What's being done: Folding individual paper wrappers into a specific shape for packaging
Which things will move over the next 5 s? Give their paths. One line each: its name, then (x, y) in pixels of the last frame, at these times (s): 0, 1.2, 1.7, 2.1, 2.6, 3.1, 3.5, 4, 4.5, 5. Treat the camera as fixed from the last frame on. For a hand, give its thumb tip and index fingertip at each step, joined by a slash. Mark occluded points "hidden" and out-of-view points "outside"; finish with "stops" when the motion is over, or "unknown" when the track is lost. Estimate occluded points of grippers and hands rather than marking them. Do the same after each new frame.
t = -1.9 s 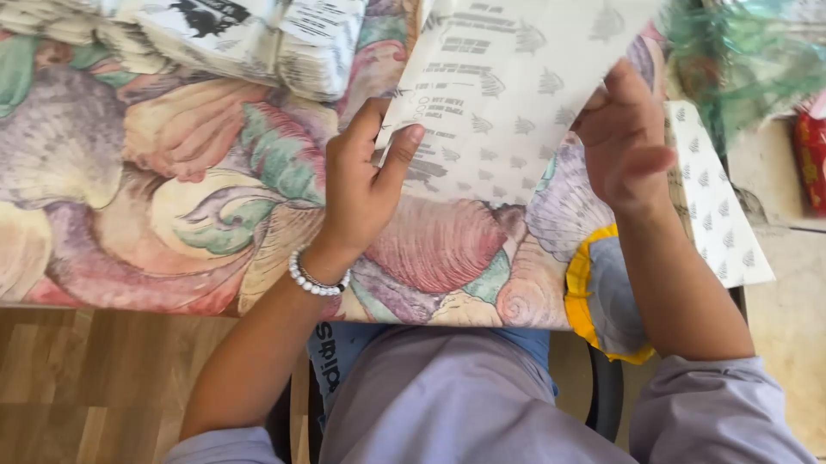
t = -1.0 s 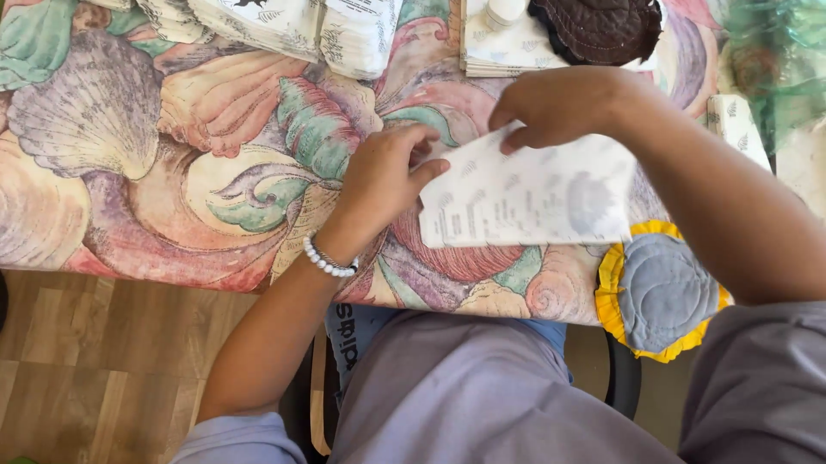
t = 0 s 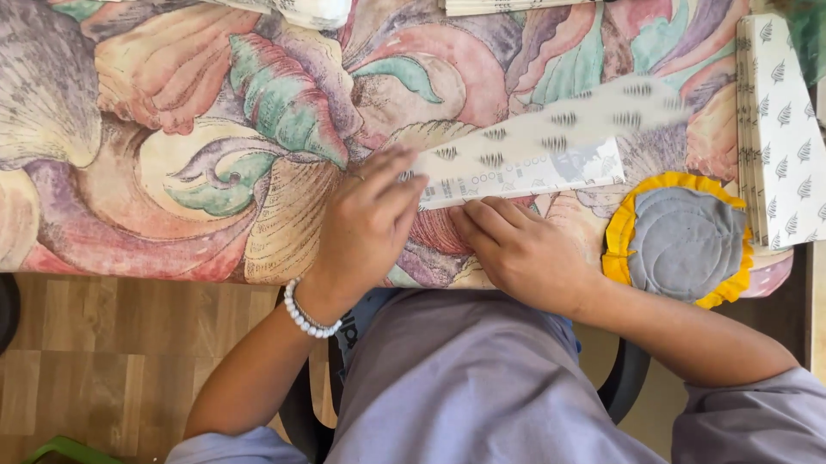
left hand: (417, 188)/(427, 183) (414, 209)/(426, 203) (412, 212)/(419, 205) (415, 210)/(419, 204) (414, 200)/(418, 208) (423, 209)/(429, 196) (421, 209)/(426, 199) (420, 210)/(483, 189) (429, 202)/(462, 196) (435, 197)/(456, 190)
right hand: (474, 235)/(459, 217) (507, 200)/(504, 199) (536, 195)/(534, 194) (540, 198)/(534, 197) (573, 190)/(557, 183) (500, 194)/(480, 164) (491, 156)/(469, 142) (590, 128)/(590, 105) (585, 189)/(568, 181) (472, 181)/(472, 134)

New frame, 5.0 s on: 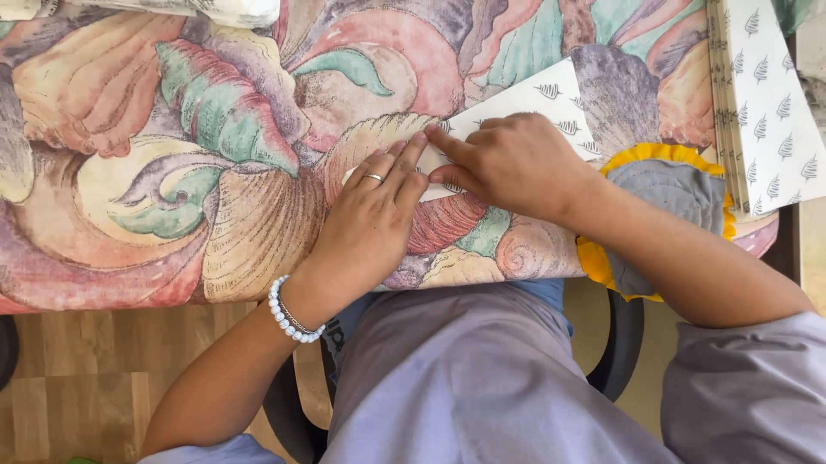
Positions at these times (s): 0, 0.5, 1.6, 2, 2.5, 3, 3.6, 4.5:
white leaf-print paper wrapper: (497, 116) (506, 135) (789, 112) stops
left hand: (397, 199)/(418, 189) (437, 167)/(438, 130) (427, 35)/outside outside outside outside outside outside
right hand: (436, 178)/(432, 127) (537, 66)/(553, 45) outside outside outside outside outside outside

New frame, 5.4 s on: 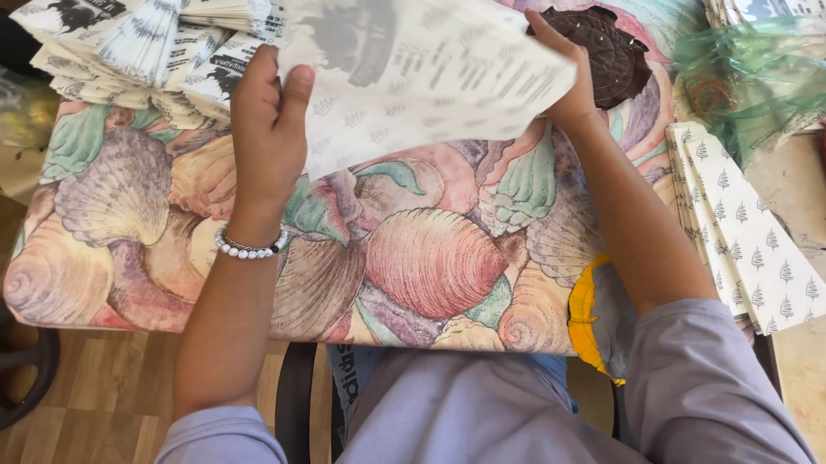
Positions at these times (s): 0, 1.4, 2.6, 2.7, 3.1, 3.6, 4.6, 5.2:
white leaf-print paper wrapper: (413, 77) (400, 178) (403, 105) (421, 111) (436, 114) (439, 115) (419, 125) (449, 256)
dark brown round pot holder: (596, 58) (456, 62) stops
stack of flat unfolded wrappers: hidden (500, 67) (522, 75) stops
left hand: (305, 62)/(284, 99) (315, 117)/(310, 143) (297, 122)/(313, 130) (326, 127)/(298, 92) (351, 133)/(348, 114) (350, 139)/(349, 125) (358, 146)/(351, 120) (398, 181)/(398, 179)
right hand: (524, 58)/(533, 11) (557, 50)/(556, 14) (489, 133)/(503, 55) (499, 120)/(512, 88) (515, 135)/(548, 74) (515, 136)/(553, 76) (452, 68)/(451, 74) (435, 182)/(436, 180)

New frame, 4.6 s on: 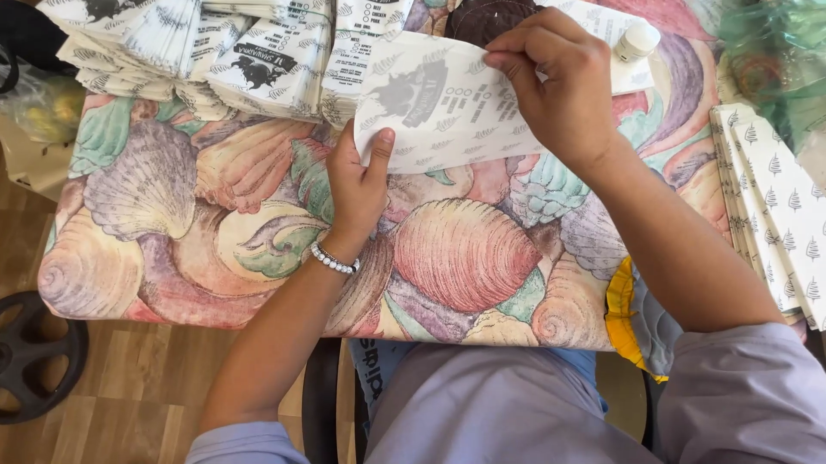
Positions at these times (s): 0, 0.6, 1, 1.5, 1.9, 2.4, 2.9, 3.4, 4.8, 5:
white leaf-print paper wrapper: (452, 110) (477, 247) (480, 237) (475, 248) (472, 241) (481, 256) (492, 241) stops
left hand: (389, 132)/(380, 106) (427, 169)/(425, 168) (414, 174)/(411, 176) (407, 180)/(413, 181) (402, 181)/(405, 183) (424, 205)/(432, 179) (428, 212)/(436, 179) (426, 216)/(448, 178) stops
right hand: (492, 46)/(491, 53) (464, 170)/(464, 168) (469, 177)/(467, 174) (477, 185)/(459, 182) (474, 186)/(448, 184) (480, 182)/(452, 183) (545, 180)/(523, 181) (541, 191)/(499, 178) (518, 194)/(514, 188) (564, 190)/(563, 185)

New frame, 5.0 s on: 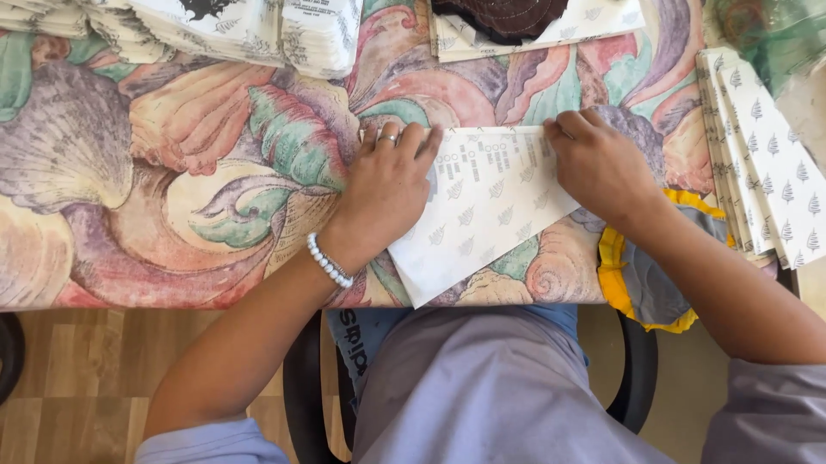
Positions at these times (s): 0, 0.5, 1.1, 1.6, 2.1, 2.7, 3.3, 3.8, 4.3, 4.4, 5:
white leaf-print paper wrapper: (478, 200) (481, 201) (559, 93) (488, 62) (526, 178) (509, 158) (527, 180) stops
left hand: (417, 173)/(435, 132) (420, 169)/(436, 127) (504, 117)/(494, 83) (438, 125)/(438, 99) (438, 155)/(423, 116) (403, 158)/(411, 149) (435, 233)/(438, 225) (434, 237)/(440, 230) (429, 237)/(441, 228) (423, 240)/(441, 229) (426, 237)/(434, 236)
right hand: (557, 141)/(554, 137) (584, 144)/(555, 119) (684, 106)/(649, 23) (525, 103)/(534, 62) (539, 137)/(527, 126) (475, 252)/(469, 245) (490, 249)/(475, 242) (489, 222)/(480, 225) (520, 222)/(513, 219) (535, 216)/(525, 214) (562, 213)/(545, 207)

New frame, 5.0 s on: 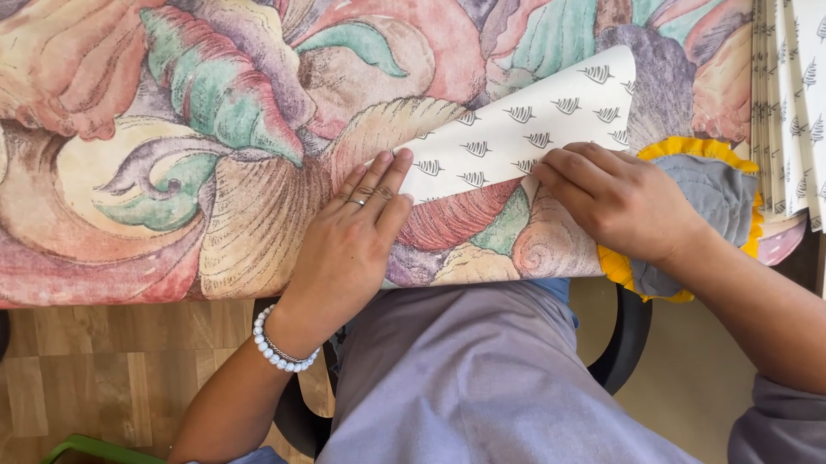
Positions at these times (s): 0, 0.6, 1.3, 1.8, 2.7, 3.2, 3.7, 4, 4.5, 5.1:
white leaf-print paper wrapper: (523, 131) (531, 121) (509, 132) (514, 133) (525, 129) (510, 147) outside stops
left hand: (391, 213)/(403, 210) (408, 214)/(414, 200) (395, 223)/(458, 182) (404, 205)/(453, 192) (409, 196)/(438, 181) (445, 137)/(444, 109) outside outside outside outside
right hand: (560, 175)/(540, 168) (481, 168)/(452, 144) (636, 56)/(598, 41) (568, 171)/(556, 163) (613, 48)/(591, 31) (486, 89)/(505, 84) outside outside outside outside

